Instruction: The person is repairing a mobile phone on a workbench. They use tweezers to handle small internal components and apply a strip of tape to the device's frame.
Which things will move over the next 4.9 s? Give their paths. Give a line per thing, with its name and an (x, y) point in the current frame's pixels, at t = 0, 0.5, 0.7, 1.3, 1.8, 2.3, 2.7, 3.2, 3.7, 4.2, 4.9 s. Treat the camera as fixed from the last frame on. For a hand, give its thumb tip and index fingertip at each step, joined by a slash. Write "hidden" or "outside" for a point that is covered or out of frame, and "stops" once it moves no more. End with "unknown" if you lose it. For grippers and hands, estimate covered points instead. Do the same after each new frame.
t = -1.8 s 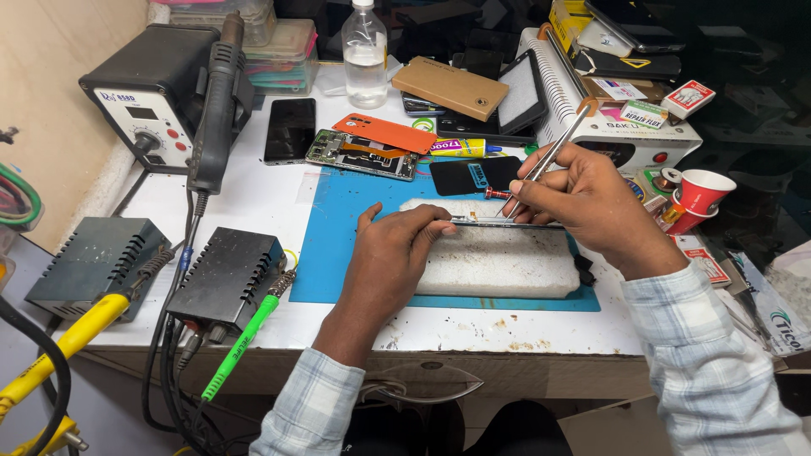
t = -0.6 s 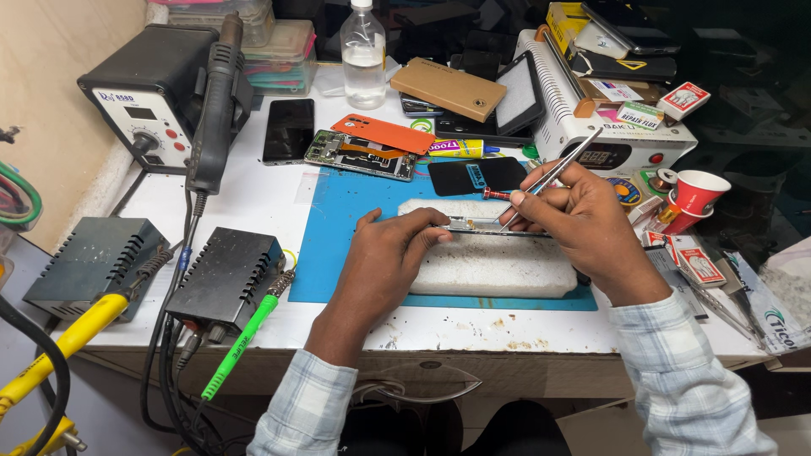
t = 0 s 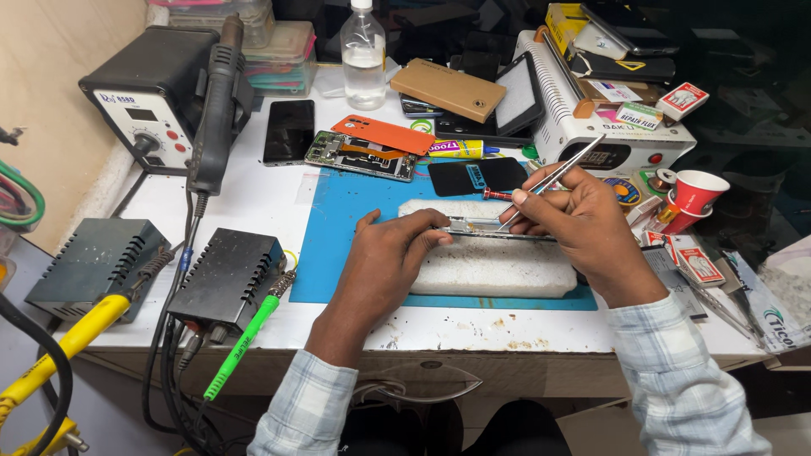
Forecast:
metal tweezers: (554, 179) (543, 174) (542, 176) (534, 184) (533, 186) (547, 203) (526, 230) stops
left hand: (449, 234)/(448, 229) (448, 238)/(449, 232) (448, 237)/(449, 232) (447, 238)/(448, 235) (444, 242)/(446, 236) (447, 263)/(445, 225) (445, 269)/(442, 204) stops
right hand: (524, 196)/(525, 190) (509, 199)/(513, 190) (505, 202)/(510, 192) (501, 205)/(504, 197) (502, 206)/(501, 199) (511, 224)/(517, 211) (496, 247)/(505, 234) stops

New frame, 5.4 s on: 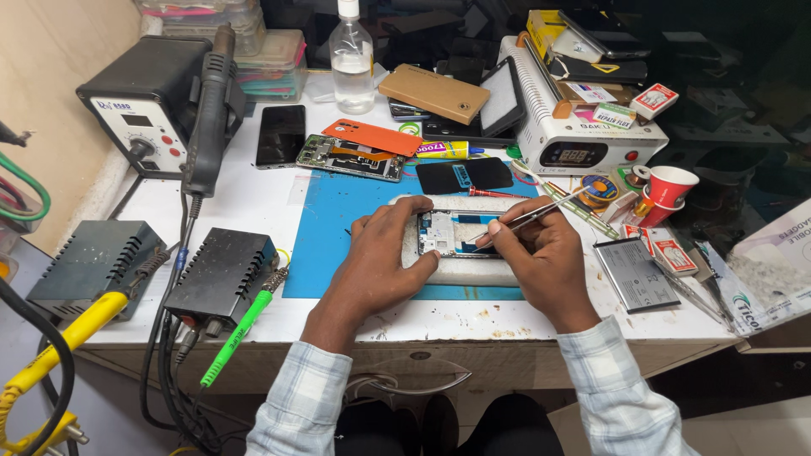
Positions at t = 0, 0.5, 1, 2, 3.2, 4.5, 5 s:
metal tweezers: (527, 215) (526, 220) (516, 223) (553, 212) hidden hidden hidden
silver and blue phone frame: (474, 234) (476, 235) (474, 235) (476, 233) (502, 258) (484, 222) (487, 224)
left hand: (431, 264)/(425, 207) (433, 261)/(427, 206) (431, 265)/(425, 211) (432, 262)/(426, 208) (456, 285)/(441, 224) (438, 260)/(440, 193) (456, 272)/(442, 191)
right hand: (490, 231)/(498, 222) (487, 234)/(496, 225) (483, 237)/(492, 229) (504, 224)/(514, 216) (527, 254)/(540, 228) (529, 212)/(537, 183) (532, 211)/(534, 192)

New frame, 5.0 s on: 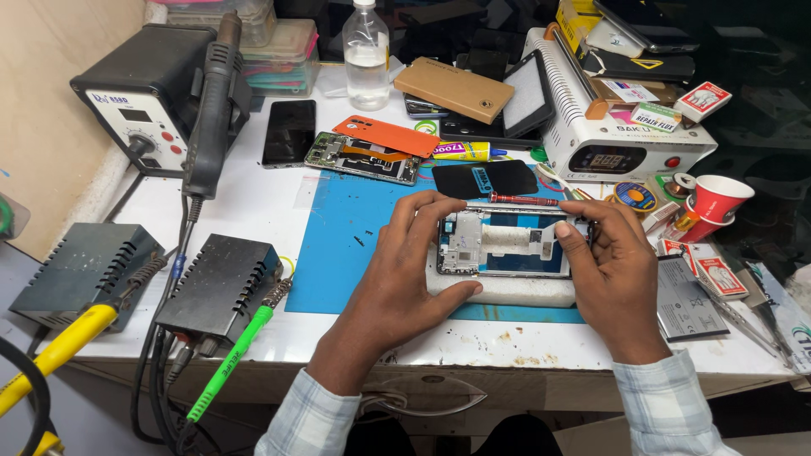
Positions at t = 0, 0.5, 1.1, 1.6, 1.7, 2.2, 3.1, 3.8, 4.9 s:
silver and blue phone frame: (511, 243) (509, 242) (512, 240) (508, 254) (507, 255) (494, 260) stops
left hand: (474, 294)/(462, 204) (471, 278)/(460, 205) (473, 277)/(464, 205) (422, 217)/(413, 206) (377, 214)/(385, 217) (258, 240)/(304, 252) (318, 242)/(346, 257) (298, 243)/(334, 256) (294, 236)/(330, 249)
right hand: (562, 228)/(564, 206) (561, 228)/(564, 207) (561, 226)/(566, 207) (552, 240)/(559, 224) (552, 228)/(556, 217) (367, 241)/(369, 230) (356, 243)/(378, 241) (370, 238)/(375, 235) (376, 252)/(375, 248)

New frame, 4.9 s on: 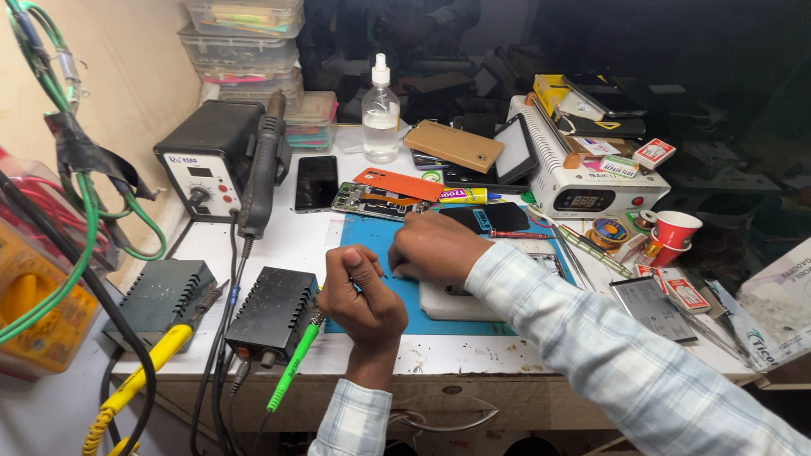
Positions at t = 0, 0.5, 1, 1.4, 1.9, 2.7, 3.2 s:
tiny black phone component: hidden hidden hidden (417, 236) (487, 234) (484, 224) hidden
left hand: (351, 250)/(374, 263) (353, 252)/(374, 264) (348, 250)/(369, 264) (390, 231)/(393, 242) (487, 241)/(488, 230) (482, 225)/(488, 223) (691, 337)/(682, 319)
right hand: (401, 271)/(400, 268) (386, 276)/(401, 277) (392, 275)/(398, 270) (420, 249)/(425, 248) (490, 232)/(478, 234) (491, 216)/(485, 219) (507, 174)/(503, 165)

